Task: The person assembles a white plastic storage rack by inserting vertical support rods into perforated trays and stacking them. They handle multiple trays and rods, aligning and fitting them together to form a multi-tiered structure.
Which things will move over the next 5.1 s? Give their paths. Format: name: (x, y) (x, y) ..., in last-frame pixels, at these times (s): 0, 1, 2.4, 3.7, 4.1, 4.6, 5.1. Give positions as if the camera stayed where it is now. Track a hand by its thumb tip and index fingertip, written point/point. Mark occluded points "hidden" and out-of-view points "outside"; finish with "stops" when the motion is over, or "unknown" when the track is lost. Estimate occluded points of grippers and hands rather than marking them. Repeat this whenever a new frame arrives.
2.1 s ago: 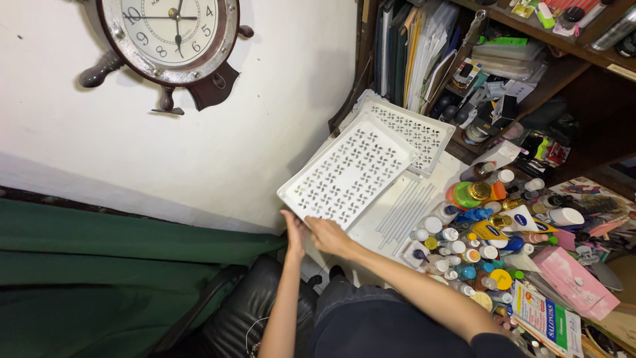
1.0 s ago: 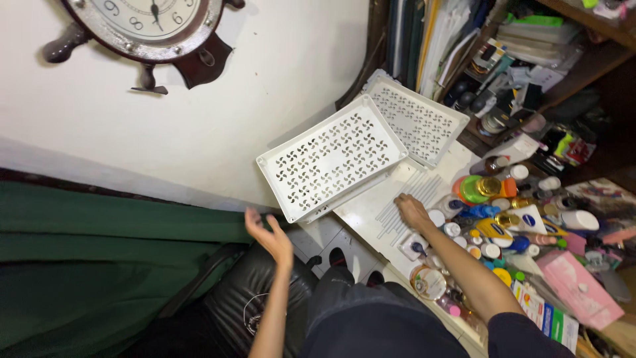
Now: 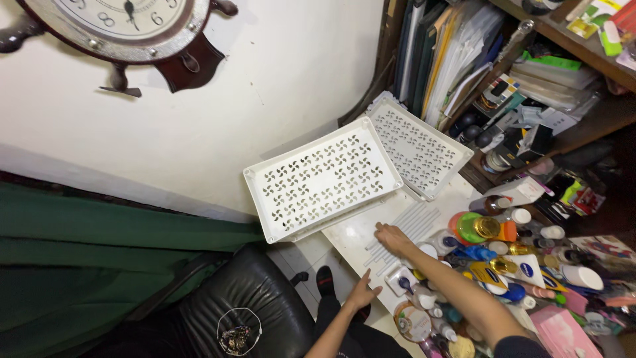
white plastic support rod: (392, 228) (429, 165) (416, 168) stops
white plastic support rod: hidden hidden (404, 223) (366, 236) (272, 233) (260, 230) (256, 229)
left hand: (384, 287)/(368, 266) (387, 198)/(389, 184) (354, 249)/(358, 243) (290, 261)/(281, 258) (300, 235)/(266, 215) (296, 229)/(271, 209) (293, 225)/(272, 206)
right hand: (382, 240)/(382, 239) (429, 156)/(429, 152) (386, 238)/(378, 228) (376, 224)/(375, 222) (275, 227)/(273, 225) (260, 227)/(260, 220) (258, 233)/(258, 216)

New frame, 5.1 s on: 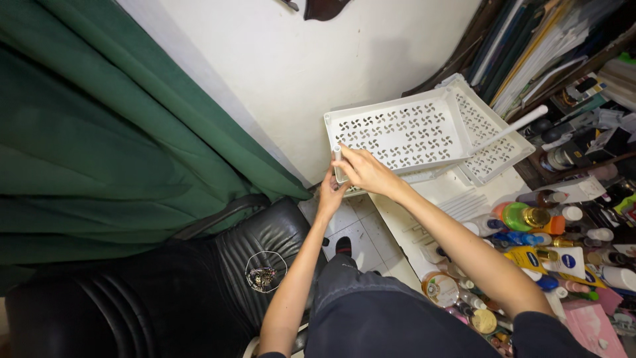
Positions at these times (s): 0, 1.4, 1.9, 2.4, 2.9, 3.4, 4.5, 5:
white tiered rack with perforated trays: (396, 135) (423, 142) (402, 145) (406, 141) (410, 149) (409, 150) (406, 149) (403, 153)
white plastic support rod: (507, 131) (451, 201) (377, 191) (374, 186) (373, 192) (364, 185) (352, 189) (352, 189)
white plastic support rod: (338, 164) (356, 73) (359, 54) (373, 45) (377, 53) (390, 51) (381, 52) (381, 52)
white plastic support rod: hidden hidden hidden hidden hidden (447, 218) (447, 214) (505, 213)
left hand: (351, 181)/(333, 160) (403, 159)/(377, 136) (374, 159)/(364, 134) (348, 201)/(349, 201) (399, 213)/(402, 203) (392, 216)/(390, 198) (402, 236)/(406, 222) (424, 225)/(422, 210)
right hand: (339, 168)/(340, 154) (429, 208)/(430, 202) (445, 210)/(449, 194) (435, 204)/(438, 199) (430, 212)/(433, 206) (428, 236)/(424, 228) (430, 225)/(425, 215) (549, 199)/(549, 193)

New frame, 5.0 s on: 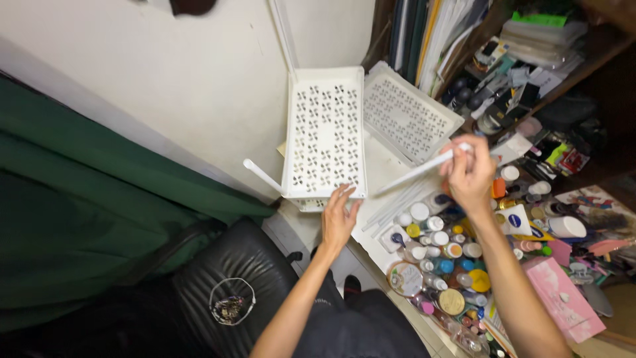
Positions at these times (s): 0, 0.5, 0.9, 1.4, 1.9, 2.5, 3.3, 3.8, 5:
white tiered rack with perforated trays: (326, 135) (324, 136) (322, 139) (324, 139) (324, 141) (334, 152) (333, 149) stops
white plastic support rod: (264, 177) (264, 177) (264, 177) (264, 177) (264, 177) (237, 122) (243, 87) stops
white plastic support rod: (282, 35) (282, 35) (282, 35) (282, 35) (282, 35) (377, 40) (408, 49) stops
white plastic support rod: (422, 170) (379, 170) (371, 177) (372, 181) (363, 182) (277, 199) (244, 171) stops
white plastic support rod: hidden hidden hidden hidden (402, 197) (389, 203) (469, 127) (445, 126) (433, 132)
left hand: (359, 202)/(354, 188) (357, 201)/(355, 194) (363, 201)/(358, 190) (367, 202)/(361, 190) (365, 200)/(358, 182) (301, 216)/(308, 203) (391, 185)/(390, 170) (398, 170)/(404, 163) (418, 161)/(415, 157)
right hand: (457, 146)/(455, 140) (392, 145)/(386, 141) (375, 164)/(372, 149) (376, 172)/(373, 170) (377, 204)/(372, 198) (372, 217)/(365, 214) (469, 121)/(474, 115) (445, 120)/(443, 122) (429, 99)/(439, 127)

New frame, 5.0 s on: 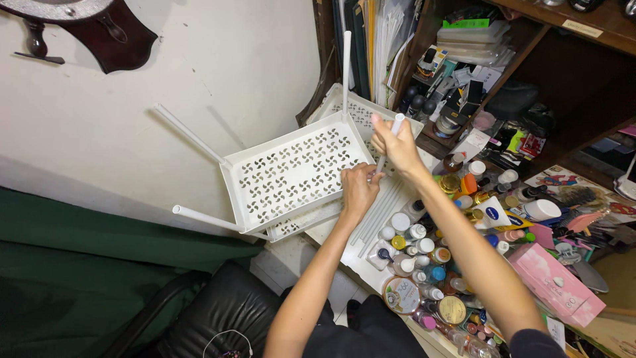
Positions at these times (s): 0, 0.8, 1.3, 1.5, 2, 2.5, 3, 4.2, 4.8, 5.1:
white plastic support rod: (192, 135) (192, 135) (179, 141) (190, 138) (190, 138) (199, 145) (202, 132) (206, 137) stops
white plastic support rod: (346, 73) (346, 73) (330, 72) (334, 76) (334, 76) (341, 84) (350, 88) (350, 93) stops
white plastic support rod: (207, 219) (207, 219) (205, 222) (192, 223) (190, 213) (220, 225) (211, 213) (213, 218) stops
white plastic support rod: (390, 144) (394, 144) (386, 141) (385, 145) (385, 145) (385, 156) (382, 162) (380, 167) stops
white perforated plastic tray: (364, 116) (364, 116) (364, 116) (364, 116) (364, 116) (364, 116) (364, 116) (392, 133) (446, 139) (479, 160)
left hand: (382, 174)/(379, 171) (381, 175)/(379, 171) (271, 230)/(228, 243) (247, 223)/(243, 216) (244, 222)/(233, 211) (250, 217)/(245, 209) (246, 209)/(237, 204) (343, 192)/(347, 200) (397, 202)/(401, 204) (417, 205)/(417, 202)
right hand: (375, 116)/(392, 140) (380, 125)/(387, 147) (319, 188)/(345, 163) (204, 235)/(209, 208) (188, 204)/(212, 216) (346, 200)/(371, 182) (369, 192)/(373, 178) (417, 165)/(420, 160) (482, 175)/(488, 169) (517, 223)/(523, 212)

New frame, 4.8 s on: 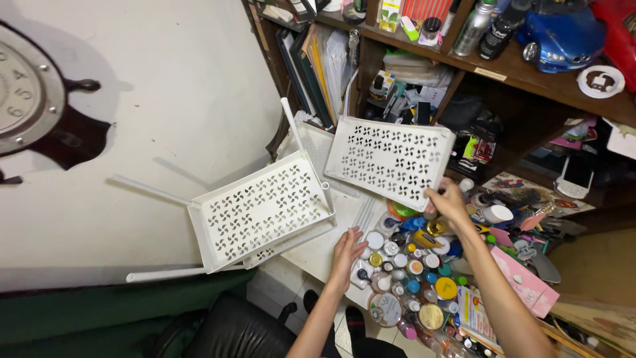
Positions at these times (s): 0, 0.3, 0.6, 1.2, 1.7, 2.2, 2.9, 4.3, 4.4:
white perforated plastic tray: (389, 161) (416, 179) (479, 206) (422, 280) (427, 262) (431, 259) (420, 260) (410, 270) (406, 269)
left hand: (349, 229)/(357, 227) (367, 231)/(370, 224) (366, 229)/(360, 219) (339, 286)/(343, 267) (346, 272)/(350, 253) (349, 266)/(356, 252) (366, 265)/(357, 243) (331, 270)/(330, 252) (321, 271)/(320, 257)
right hand: (426, 190)/(432, 183) (459, 233)/(464, 221) (530, 286)/(536, 264) (507, 294)/(525, 272) (359, 315)/(349, 299) (362, 305)/(360, 301) (367, 298)/(366, 287) (507, 221)/(522, 208) (495, 257)/(503, 237)

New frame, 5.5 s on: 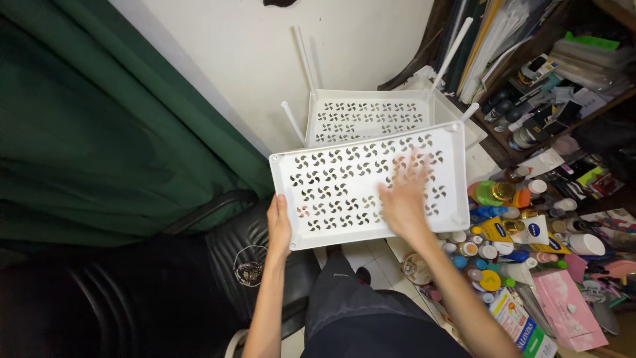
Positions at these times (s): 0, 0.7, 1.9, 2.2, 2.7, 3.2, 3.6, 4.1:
white perforated plastic tray: (371, 187) (374, 198) (380, 214) (354, 213) (396, 230) (415, 191) (443, 31) (410, 33)
left hand: (280, 195)/(293, 189) (279, 202)/(288, 191) (314, 219)/(307, 196) (293, 224)/(284, 198) (317, 260)/(321, 224) (298, 194)/(275, 153) (296, 47)/(310, 38) (462, 151)/(461, 127)
right hand: (377, 189)/(380, 169) (455, 213)/(479, 199) (349, 247)/(353, 215) (424, 204)/(430, 189) (481, 214)/(433, 227) (538, 202)/(532, 159) (573, 45)/(571, 12) (517, 45)/(514, 23)

